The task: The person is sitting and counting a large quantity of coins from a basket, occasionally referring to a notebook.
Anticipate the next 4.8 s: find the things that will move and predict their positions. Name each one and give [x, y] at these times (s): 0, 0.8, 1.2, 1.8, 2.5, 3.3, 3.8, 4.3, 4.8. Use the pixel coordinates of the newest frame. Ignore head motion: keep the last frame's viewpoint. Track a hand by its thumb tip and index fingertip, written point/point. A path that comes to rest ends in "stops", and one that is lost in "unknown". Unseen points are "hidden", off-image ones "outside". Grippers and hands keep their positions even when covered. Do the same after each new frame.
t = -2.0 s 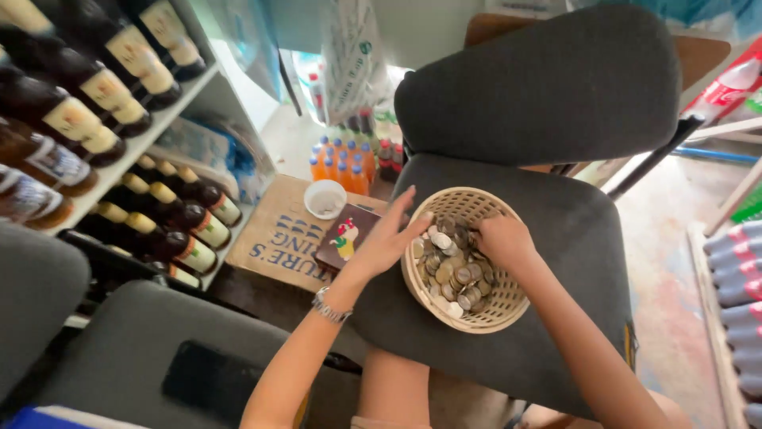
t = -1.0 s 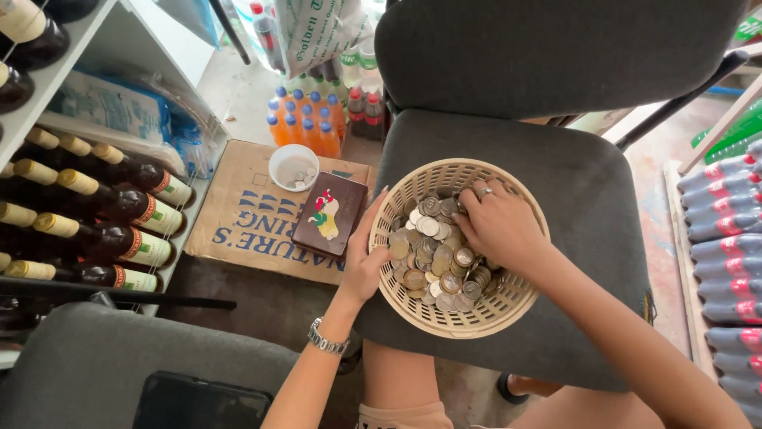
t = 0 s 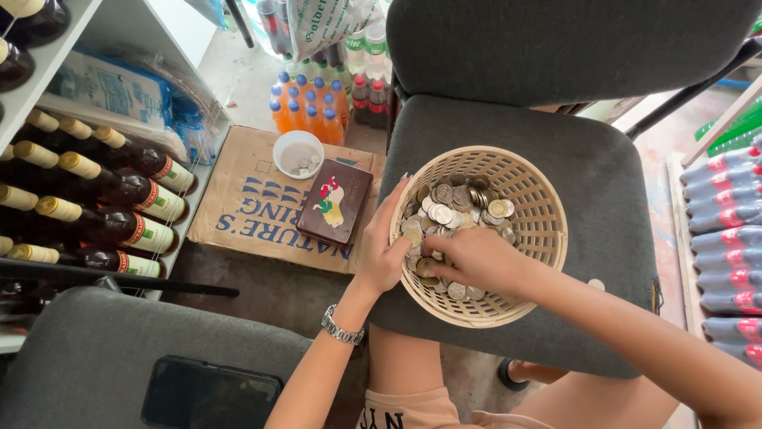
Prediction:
stack of gold-rimmed coins: hidden [482, 216] hidden hidden hidden [499, 188] [499, 203] [500, 218] [501, 233]
left hand: [401, 244]/[407, 178] [402, 243]/[409, 177] [404, 244]/[411, 179] [404, 244]/[409, 178] [407, 247]/[415, 181] [411, 248]/[419, 183] stops
right hand: [432, 269]/[432, 252] [483, 216]/[480, 213] [469, 250]/[478, 251] [462, 266]/[470, 262] [499, 242]/[487, 226] [509, 186]/[487, 180] [515, 277]/[510, 270] [495, 269]/[496, 267] [497, 220]/[497, 240]

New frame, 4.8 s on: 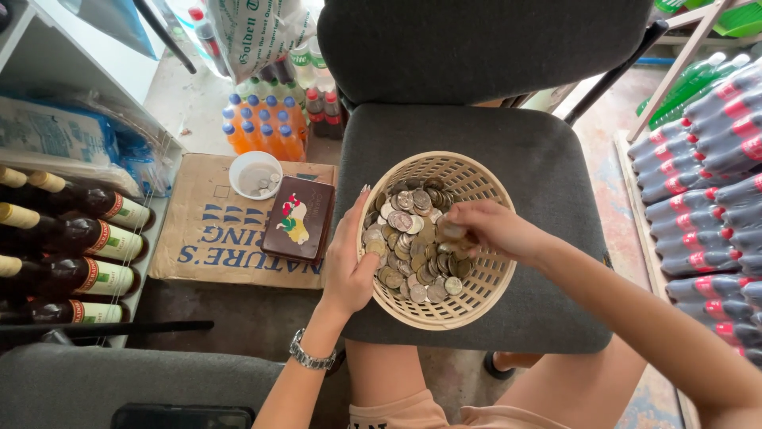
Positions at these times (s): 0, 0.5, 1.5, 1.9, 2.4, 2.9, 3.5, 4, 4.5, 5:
stack of gold-rimmed coins: [452, 230] [463, 218] hidden hidden [424, 189] [453, 208] hidden hidden hidden [428, 195]
right hand: [448, 218]/[450, 237] [454, 202]/[465, 217] [429, 213]/[430, 207] [426, 198]/[418, 184] [431, 188]/[429, 201] [450, 171]/[426, 184] [461, 187]/[453, 176] [454, 196]/[425, 182] [450, 193]/[432, 184] [436, 194]/[436, 207]

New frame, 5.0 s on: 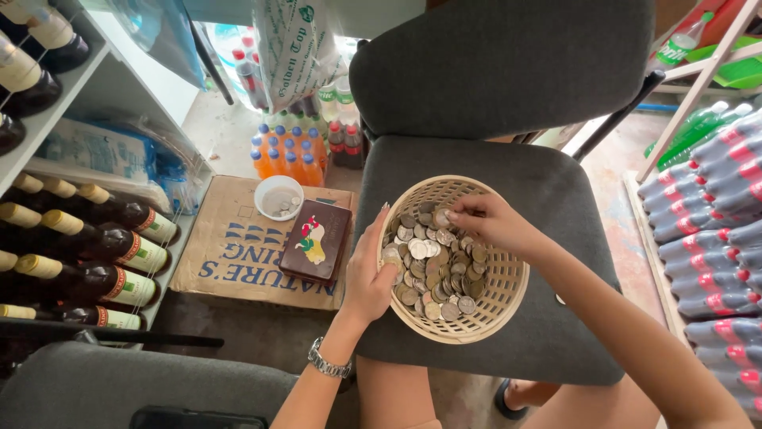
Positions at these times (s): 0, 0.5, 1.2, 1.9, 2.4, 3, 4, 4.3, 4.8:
beige woven coin basket: [454, 259] [451, 259] [450, 259] [438, 256] [440, 256] [450, 260] stops
stack of gold-rimmed coins: [444, 217] [469, 237] [455, 245] hidden hidden hidden [453, 265] [460, 252] hidden
left hand: [386, 270]/[388, 208] [386, 269]/[388, 208] [385, 269]/[387, 208] [370, 261]/[366, 204] [372, 262]/[370, 205] [384, 266]/[387, 206] stops
right hand: [451, 216]/[451, 229] [452, 221]/[457, 232] [484, 194]/[426, 216] [418, 272]/[410, 266] [400, 270]/[398, 262] [401, 285]/[399, 287] [439, 248]/[446, 259] [445, 225]/[440, 245] [399, 269]/[405, 248]

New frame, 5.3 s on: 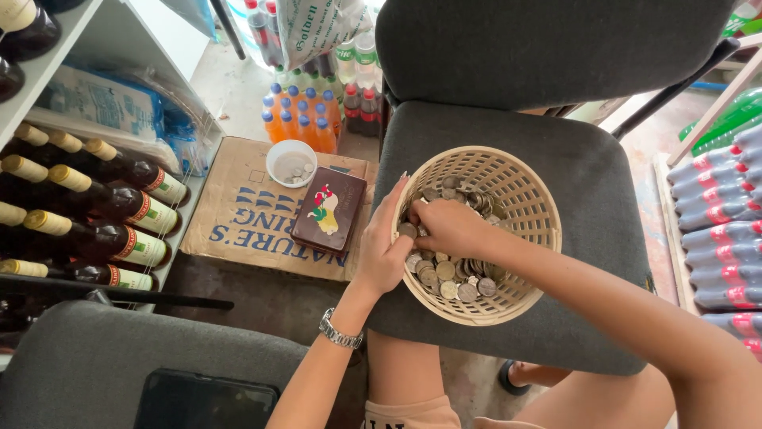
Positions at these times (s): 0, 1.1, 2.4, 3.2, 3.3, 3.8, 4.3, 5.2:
stack of gold-rimmed coins: hidden [474, 199] hidden hidden hidden [486, 217] [500, 206] [599, 170]
left hand: [402, 242]/[407, 176] [404, 241]/[410, 175] [410, 244]/[415, 180] [405, 240]/[408, 178] [403, 240]/[406, 177] [402, 236]/[405, 175] [402, 237]/[404, 175] [397, 228]/[396, 177]
right hand: [412, 244]/[420, 229] [475, 189]/[467, 195] [511, 275]/[512, 261] [491, 258]/[493, 255] [486, 242]/[484, 245] [484, 209]/[484, 228] [493, 188]/[494, 192] [581, 186]/[574, 189]

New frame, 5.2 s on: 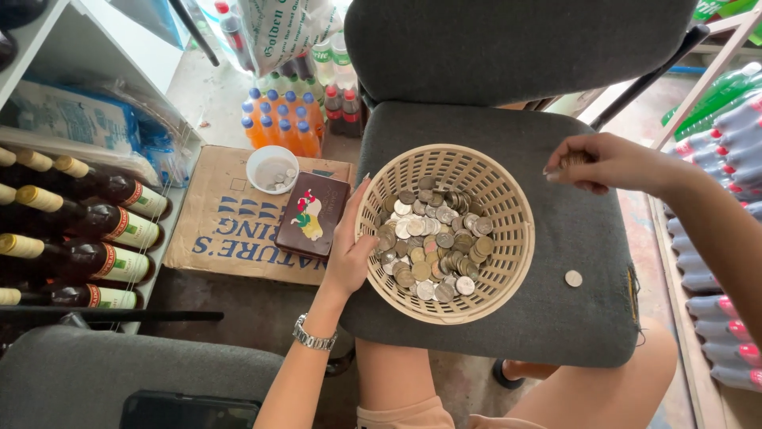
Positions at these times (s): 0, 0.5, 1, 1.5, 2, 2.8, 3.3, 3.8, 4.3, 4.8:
beige woven coin basket: [445, 234] [446, 235] [442, 233] [437, 231] [435, 233] [431, 232] [430, 233] [429, 235] [432, 233] [437, 232]
stack of gold-rimmed coins: [574, 162] [560, 167] hidden hidden hidden hidden [549, 157] [552, 165] [549, 155] [543, 154]
right hand: [556, 179]/[551, 182] [555, 191]/[556, 183] [533, 128]/[539, 126] [530, 158]/[529, 145] [522, 159]/[521, 148] [524, 161]/[536, 152] [528, 165]/[532, 150] [550, 183]/[542, 151] [538, 169]/[533, 160] [536, 163]/[536, 149]

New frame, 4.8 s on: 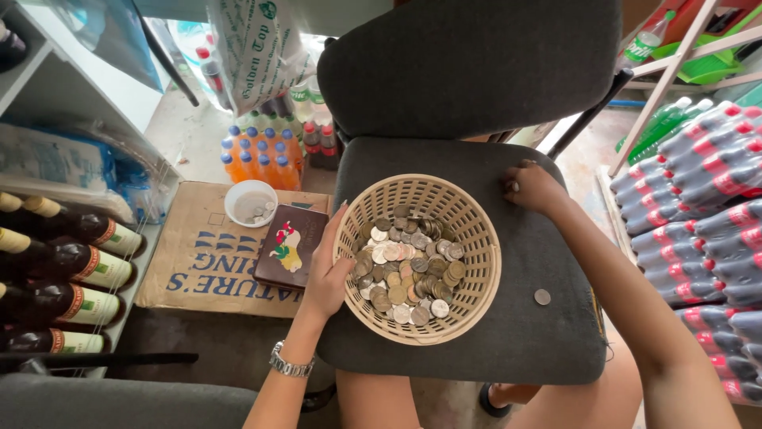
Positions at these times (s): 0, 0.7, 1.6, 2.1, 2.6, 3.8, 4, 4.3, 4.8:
beige woven coin basket: [417, 260] [440, 292] [437, 291] [437, 289] [432, 279] [414, 263] stops
left hand: [350, 262]/[347, 204] [374, 294]/[388, 232] [371, 290]/[386, 228] [371, 287]/[386, 225] [363, 278]/[372, 216] [343, 263]/[341, 206] stops
right hand: [506, 192]/[506, 179] [421, 283]/[421, 251] [433, 256]/[431, 249] [393, 267]/[389, 251] [399, 254]/[395, 241] [480, 175]/[482, 165] [427, 248]/[418, 236] [425, 265]/[430, 255] [480, 164]/[481, 162]

